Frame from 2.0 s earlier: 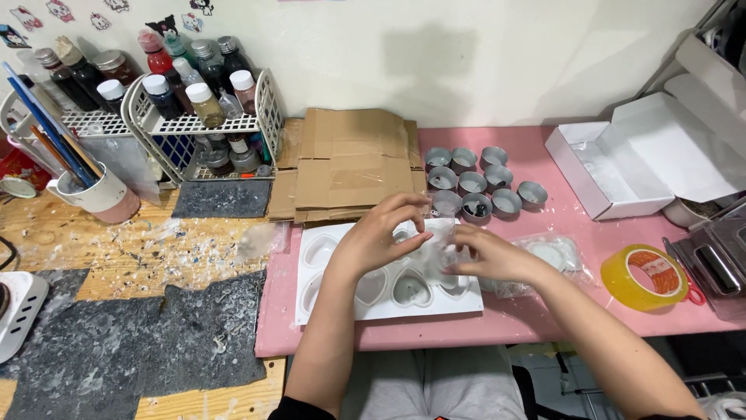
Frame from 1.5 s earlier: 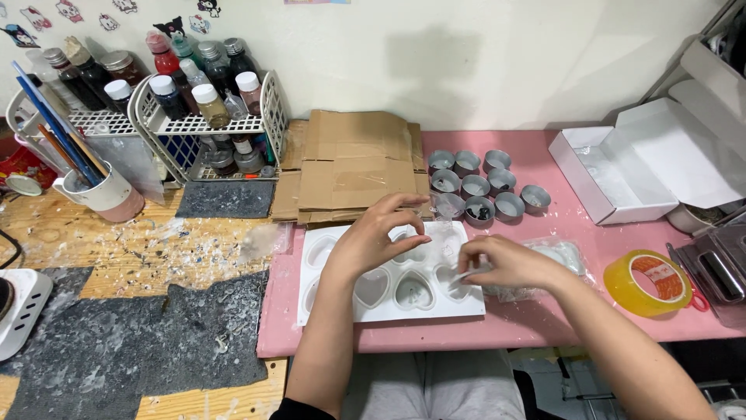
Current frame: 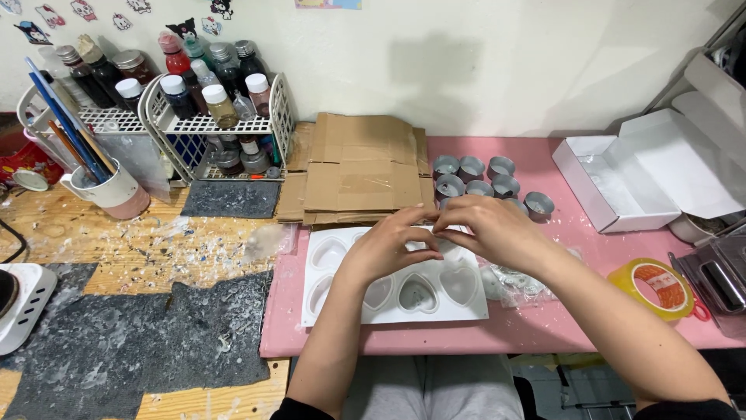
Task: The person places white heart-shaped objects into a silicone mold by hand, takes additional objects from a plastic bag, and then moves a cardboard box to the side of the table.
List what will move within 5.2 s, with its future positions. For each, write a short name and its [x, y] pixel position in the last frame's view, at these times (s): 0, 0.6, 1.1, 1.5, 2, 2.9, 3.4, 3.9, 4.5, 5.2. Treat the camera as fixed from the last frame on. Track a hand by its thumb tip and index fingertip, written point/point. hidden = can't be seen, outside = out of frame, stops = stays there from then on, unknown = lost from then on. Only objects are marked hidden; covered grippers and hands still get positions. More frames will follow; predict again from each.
pale gray wax heart: hidden [448, 248] [443, 258] [442, 260] [437, 249] [515, 259] [542, 276] [544, 270] stops
small clear plastic bag: [442, 236] [444, 237] [444, 244] [443, 245] [439, 238] [522, 247] [543, 266] stops
left hand: [438, 261]/[436, 250] [436, 253]/[433, 243] [433, 222]/[408, 171] [421, 224]/[434, 222] [419, 221]/[433, 216] [445, 228]/[445, 212] [447, 239]/[443, 225] [445, 243]/[437, 231] [446, 244]/[440, 231] [447, 239]/[440, 219]
right hand: [442, 239]/[440, 231] [448, 241]/[444, 234] [463, 232]/[455, 228] [474, 229]/[467, 213] [480, 236]/[464, 228] [538, 261]/[547, 249] [555, 276]/[573, 268] [607, 190]/[630, 177] [593, 202]/[611, 180] [612, 154]/[616, 141]

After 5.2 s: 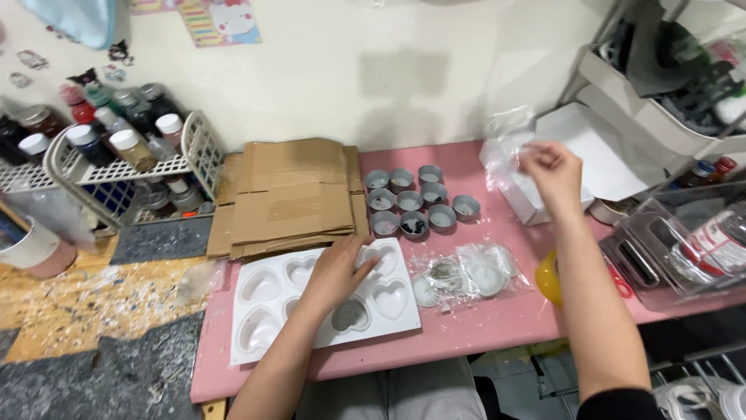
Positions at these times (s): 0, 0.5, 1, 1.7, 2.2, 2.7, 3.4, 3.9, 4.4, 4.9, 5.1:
small clear printed plastic bag: [507, 149] [371, 239] [448, 264] [429, 262] stops
pale gray wax heart: hidden hidden [341, 277] [340, 284] [338, 279] [337, 279] [327, 277] [325, 277] [327, 279] [329, 272] [332, 265]
left hand: [377, 260]/[369, 241] [362, 246]/[357, 226] [334, 265]/[321, 254] [338, 268]/[322, 256] [336, 260]/[322, 248] [333, 259]/[320, 249] [324, 250]/[312, 242] [325, 247]/[311, 240] [327, 249]/[315, 241] [328, 254]/[314, 242] [321, 255]/[317, 241]
right hand: [523, 158]/[526, 146] [399, 262]/[397, 253] [476, 279]/[486, 252] [343, 274]/[348, 252] [346, 263]/[351, 250] [347, 258]/[351, 248] [333, 273]/[325, 256] [333, 276]/[322, 254] [328, 277]/[327, 262] [337, 271]/[334, 263] [344, 255]/[339, 249]

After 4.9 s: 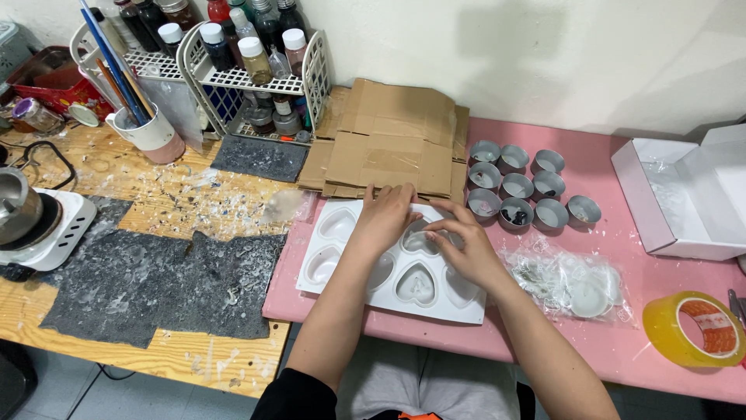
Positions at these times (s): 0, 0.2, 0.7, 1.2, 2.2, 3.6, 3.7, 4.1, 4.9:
white silicone heart mold: [395, 259] [396, 258] [379, 251] stops
small clear printed plastic bag: [542, 264] [542, 264] [542, 264] [545, 269] [549, 279] [447, 179] [446, 181] [438, 189] [442, 220]
pale gray wax heart: [420, 237] [424, 230] [442, 219] [456, 226] [583, 202] [458, 246] stops
left hand: [420, 216]/[409, 200] [413, 216]/[413, 200] [436, 225]/[436, 210] [447, 230]/[457, 210] [525, 276]/[519, 241] [407, 172]/[409, 168] [408, 174]/[409, 170] [409, 179]/[406, 173] [436, 206]/[431, 182]
right hand: [429, 238]/[427, 229] [441, 224]/[436, 216] [466, 209]/[457, 208] [481, 220]/[472, 218] [604, 209]/[594, 202] [480, 224]/[484, 204] [493, 214]/[482, 193] [474, 204]/[473, 195] [469, 215]/[462, 203]

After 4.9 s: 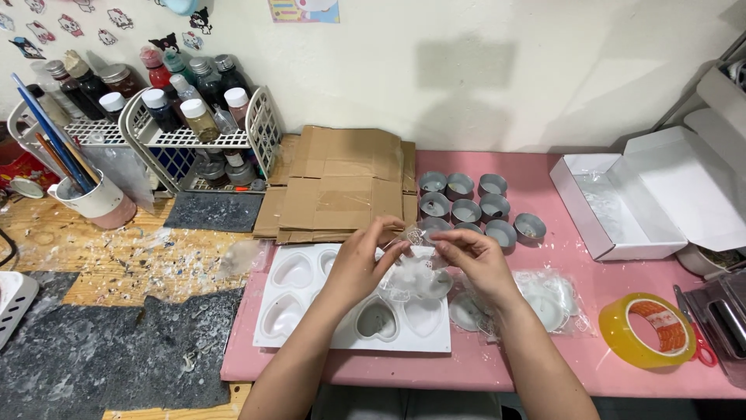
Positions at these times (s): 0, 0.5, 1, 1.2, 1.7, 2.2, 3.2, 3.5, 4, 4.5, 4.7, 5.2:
small clear printed plastic bag: [415, 259] [419, 267] [424, 276] [425, 280] [420, 290] [418, 261] [397, 244] [395, 246] [394, 240] [393, 252] stops
pale gray wax heart: [434, 283] hidden hidden hidden hidden hidden [431, 277] [433, 281] [432, 250] [387, 241] stops
left hand: [406, 247]/[398, 225] [412, 263]/[402, 232] [420, 276]/[426, 249] [417, 276]/[413, 259] [415, 296]/[415, 286] [409, 279]/[401, 266] [386, 265]/[379, 256] [384, 264]/[377, 254] [387, 270]/[380, 258] [388, 273]/[384, 261] stops
right hand: [440, 250]/[433, 239] [438, 258]/[431, 236] [435, 262]/[432, 241] [433, 265]/[428, 244] [427, 274]/[430, 255] [428, 265]/[429, 247] [434, 268]/[428, 252] [424, 271]/[428, 262] [452, 254]/[447, 237] [411, 235]/[410, 223] [408, 239]/[406, 225] [411, 236]/[413, 230]

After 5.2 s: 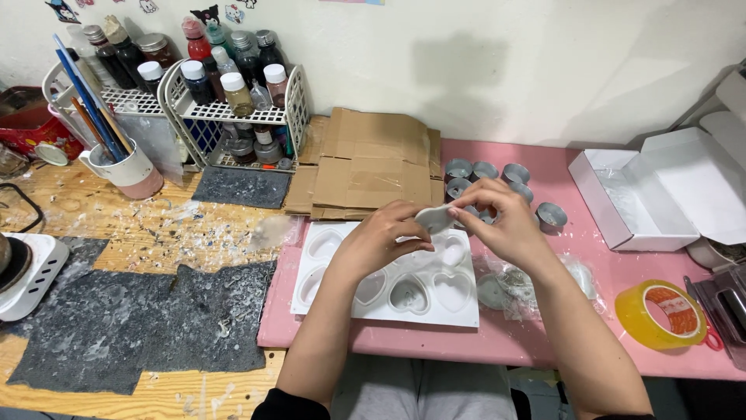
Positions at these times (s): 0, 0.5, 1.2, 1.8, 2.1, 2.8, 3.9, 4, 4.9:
left hand: [428, 250]/[426, 240] [427, 254]/[427, 244] [425, 255]/[425, 246] [425, 255]/[426, 246] [427, 254]/[429, 245] [428, 237]/[432, 229] [419, 202]/[421, 200] [418, 203]/[420, 201] [415, 202]/[416, 205]
right hand: [453, 214]/[454, 208] [438, 229]/[429, 212] [433, 228]/[428, 219] [431, 223]/[430, 214] [437, 222]/[431, 215] [440, 220]/[432, 213] [431, 223]/[424, 212] [433, 223]/[426, 214] [432, 218]/[436, 209]

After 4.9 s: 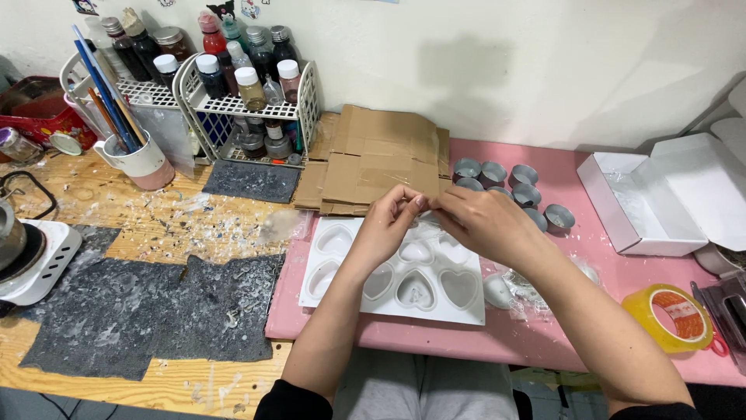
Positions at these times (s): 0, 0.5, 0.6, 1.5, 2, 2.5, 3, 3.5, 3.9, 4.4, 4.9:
small clear printed plastic bag: [432, 222] [433, 219] [434, 218] [434, 218] [434, 218] [431, 209] [428, 211] [432, 209] [453, 214] [447, 210] [449, 222]
pale gray wax heart: [434, 219] [435, 216] [436, 216] [435, 219] [434, 219] [435, 204] [432, 210] [469, 231] [458, 283] stops
left hand: [421, 201]/[423, 204] [423, 200]/[423, 204] [422, 200]/[422, 203] [420, 199]/[420, 202] [419, 197]/[419, 199] [412, 191]/[415, 193] [409, 190]/[410, 189] [408, 196]/[414, 190] [418, 205]/[430, 199] [441, 224]/[438, 199] [439, 227]/[446, 209]
right hand: [439, 217]/[443, 209] [442, 220]/[438, 205] [438, 223]/[438, 206] [440, 218]/[430, 207] [437, 222]/[430, 208] [445, 199]/[443, 194] [447, 204]/[447, 201] [491, 216]/[488, 212] [490, 208]/[477, 198] [464, 202]/[462, 202] [463, 210]/[464, 204]

